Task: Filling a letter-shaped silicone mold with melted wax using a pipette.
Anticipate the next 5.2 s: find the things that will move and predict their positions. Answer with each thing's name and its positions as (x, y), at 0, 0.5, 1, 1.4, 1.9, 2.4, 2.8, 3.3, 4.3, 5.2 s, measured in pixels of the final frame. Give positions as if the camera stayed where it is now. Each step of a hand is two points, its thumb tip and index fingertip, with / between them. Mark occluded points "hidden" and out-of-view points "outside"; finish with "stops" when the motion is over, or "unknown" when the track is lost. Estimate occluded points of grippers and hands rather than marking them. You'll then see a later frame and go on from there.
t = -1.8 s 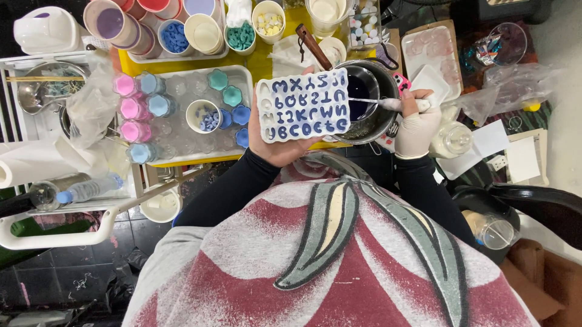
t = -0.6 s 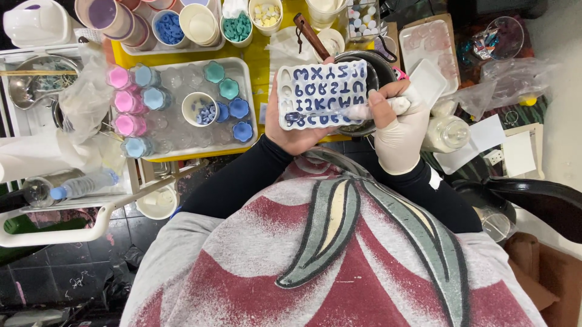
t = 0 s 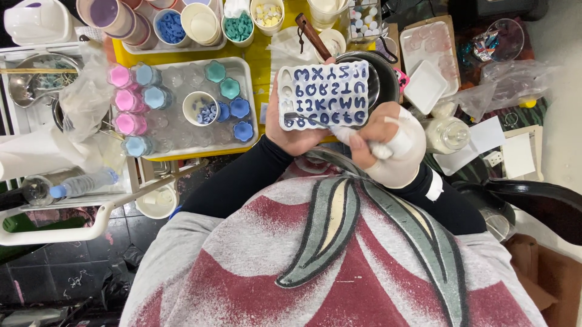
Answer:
white silicone alphabet mold: (323, 95) (319, 98) (308, 103) (298, 101) (306, 94) (324, 100) (324, 103) (320, 103) (285, 96) (329, 98)
long metal spoon with white handle: (340, 133) (447, 102) (386, 99) (402, 97) (416, 91) (352, 105) (346, 124) (436, 100) (403, 92) (358, 103)
left hand: (277, 68)/(334, 60) (274, 69)/(331, 62) (265, 76)/(320, 67) (249, 78)/(306, 65) (260, 70)/(314, 57) (277, 70)/(337, 64) (279, 71)/(339, 66) (274, 73)/(333, 67) (239, 76)/(292, 59) (286, 69)/(341, 64)
right hand: (355, 131)/(366, 136) (486, 100)/(488, 109) (401, 92)/(405, 97) (431, 85)/(432, 90) (460, 77)/(461, 86) (379, 90)/(383, 94) (358, 126)/(373, 131) (469, 106)/(477, 116) (432, 82)/(431, 87) (384, 90)/(388, 100)

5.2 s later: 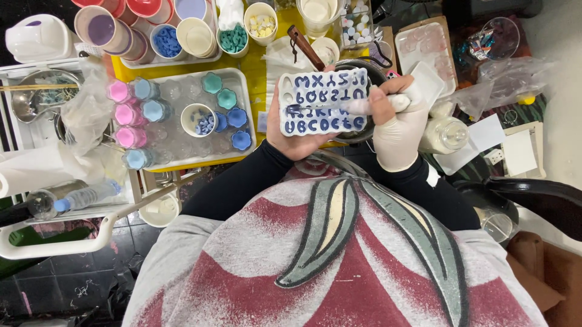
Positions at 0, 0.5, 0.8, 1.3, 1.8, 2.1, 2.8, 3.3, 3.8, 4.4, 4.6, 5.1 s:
white silicone alphabet mold: (323, 102) (323, 103) (316, 106) (293, 106) (290, 107) (297, 103) (314, 109) (312, 111) stops
long metal spoon with white handle: (351, 106) (336, 129) (426, 103) (379, 99) (399, 93) (405, 88) (333, 106) (340, 121) (354, 120) (351, 102) (366, 115) (337, 86)
left hand: (279, 74)/(334, 68) (280, 74)/(334, 68) (272, 78)/(328, 72) (247, 83)/(302, 71) (244, 86)/(297, 72) (252, 82)/(304, 70) (268, 83)/(322, 77) (267, 82)/(324, 75) (268, 82)/(323, 75) (267, 82)/(322, 75) (266, 82)/(321, 75) (267, 86)/(322, 80)
right hand: (376, 93)/(380, 102) (348, 134)/(359, 137) (455, 100)/(462, 106) (393, 94)/(398, 99) (432, 83)/(432, 89) (447, 79)/(448, 82) (354, 99)/(360, 104) (343, 125)/(366, 133) (379, 124)/(382, 118) (375, 100)/(378, 98) (393, 113)/(398, 112) (361, 86)/(367, 80)

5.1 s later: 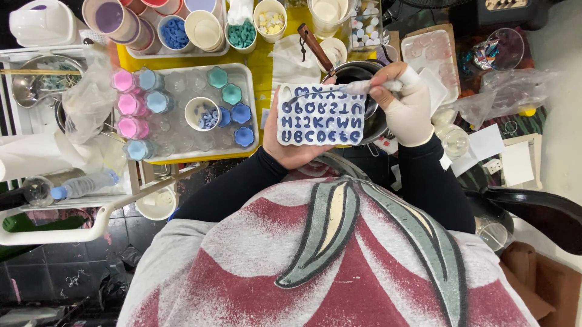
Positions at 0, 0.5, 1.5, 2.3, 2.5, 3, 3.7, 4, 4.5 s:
white silicone alphabet mold: (321, 114) (321, 116) (322, 117) (322, 117) (324, 119) (323, 117) (315, 116) (312, 114) (307, 115)
long metal spoon with white handle: (347, 88) (367, 106) (372, 98) (371, 99) (357, 91) (357, 91) (413, 90) (387, 98) (387, 96)
left hand: (278, 84)/(333, 81) (276, 85)/(335, 82) (280, 85)/(338, 82) (278, 84)/(337, 82) (284, 85)/(341, 85) (282, 85)/(339, 83) (274, 85)/(330, 83) (272, 84)/(327, 82) (264, 88)/(320, 82)
right hand: (371, 89)/(378, 83) (389, 103)/(396, 100) (394, 93)/(400, 93) (395, 95)/(400, 93) (380, 86)/(386, 83) (379, 85)/(387, 82) (440, 92)/(444, 93) (399, 98)/(406, 101) (417, 87)/(416, 92)

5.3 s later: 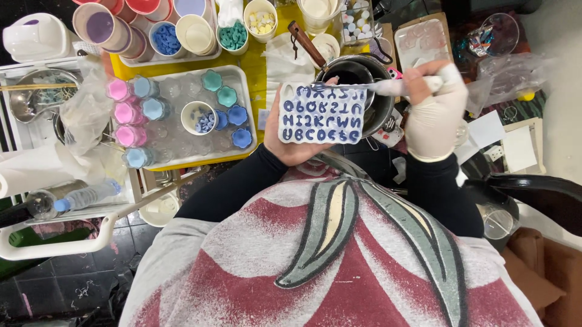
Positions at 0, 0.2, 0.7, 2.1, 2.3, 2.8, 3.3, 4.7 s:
white silicone alphabet mold: (322, 114) (323, 114) (323, 114) (308, 119) (308, 119) (314, 119) (325, 115) (308, 115)
long metal spoon with white handle: (373, 87) (357, 88) (342, 101) (376, 96) (384, 93) (415, 78) (356, 92) (379, 95)
left hand: (280, 80)/(338, 80) (283, 80)/(340, 80) (283, 82)/(337, 80) (262, 88)/(315, 78) (264, 89)/(315, 78) (270, 86)/(322, 79) (283, 81)/(334, 75) (262, 86)/(314, 75)
right hand: (410, 71)/(415, 76) (384, 74)/(390, 77) (354, 102)/(366, 105) (399, 86)/(401, 91) (411, 83)/(410, 88) (459, 66)/(460, 76) (384, 79)/(390, 89) (398, 91)/(403, 93)

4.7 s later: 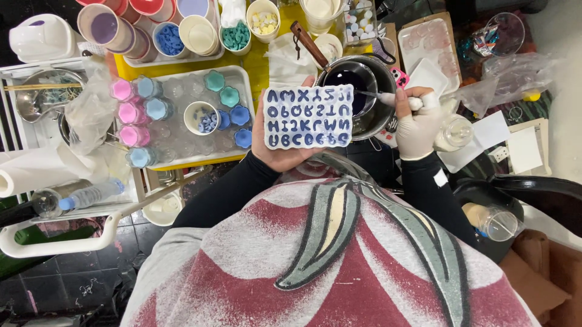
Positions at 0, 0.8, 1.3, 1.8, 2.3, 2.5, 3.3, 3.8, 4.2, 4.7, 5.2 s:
long metal spoon with white handle: (380, 97) (419, 90) (380, 103) (395, 110) (391, 111) (397, 100) (401, 97) (414, 87) (377, 94) (407, 92) (400, 104)
left hand: (262, 88)/(315, 77) (264, 87)/(316, 77) (268, 85)/(320, 75) (264, 85)/(317, 74) (263, 85)/(317, 75) (266, 86)/(318, 77) (263, 88)/(315, 77) (256, 86)/(308, 75) (251, 88)/(303, 75) (255, 85)/(305, 72) (257, 84)/(308, 72)
right hand: (399, 93)/(404, 95) (463, 83)/(466, 85) (417, 93)/(419, 96) (431, 114)/(438, 114) (429, 94)/(432, 99) (435, 88)/(437, 95) (439, 80)/(442, 88) (450, 77)/(454, 82) (406, 81)/(407, 87) (450, 79)/(450, 89) (437, 94)/(440, 104)

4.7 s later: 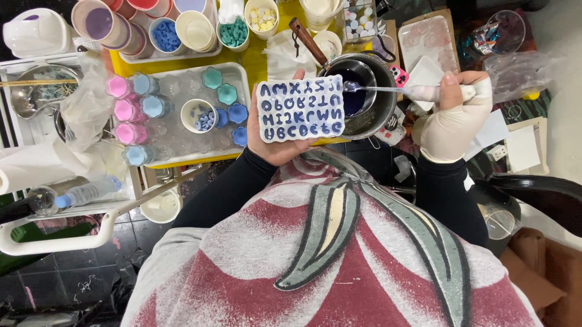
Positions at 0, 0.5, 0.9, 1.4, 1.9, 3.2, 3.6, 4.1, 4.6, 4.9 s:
white silicone alphabet mold: (300, 109) (303, 109) (304, 110) (303, 111) (302, 111) (304, 113) (303, 114) (309, 113) stops
long metal spoon with white handle: (407, 91) (401, 102) (399, 103) (399, 100) (388, 113) (376, 114) (375, 115) (371, 115) (380, 112) (374, 94)
left hand: (254, 84)/(305, 70) (257, 83)/(308, 70) (258, 85)/(310, 72) (257, 85)/(309, 73) (255, 85)/(308, 72) (253, 87)/(307, 75) (254, 88)/(308, 75) (262, 84)/(315, 74) (264, 84)/(318, 73) (264, 83)/(320, 74)
right hand: (451, 77)/(451, 88) (438, 93)/(441, 103) (439, 83)/(441, 95) (438, 81)/(441, 88) (421, 89)/(425, 98) (407, 90)/(413, 94) (403, 90)/(407, 92) (400, 94)/(407, 97) (414, 91)/(419, 99) (410, 73)/(414, 77)

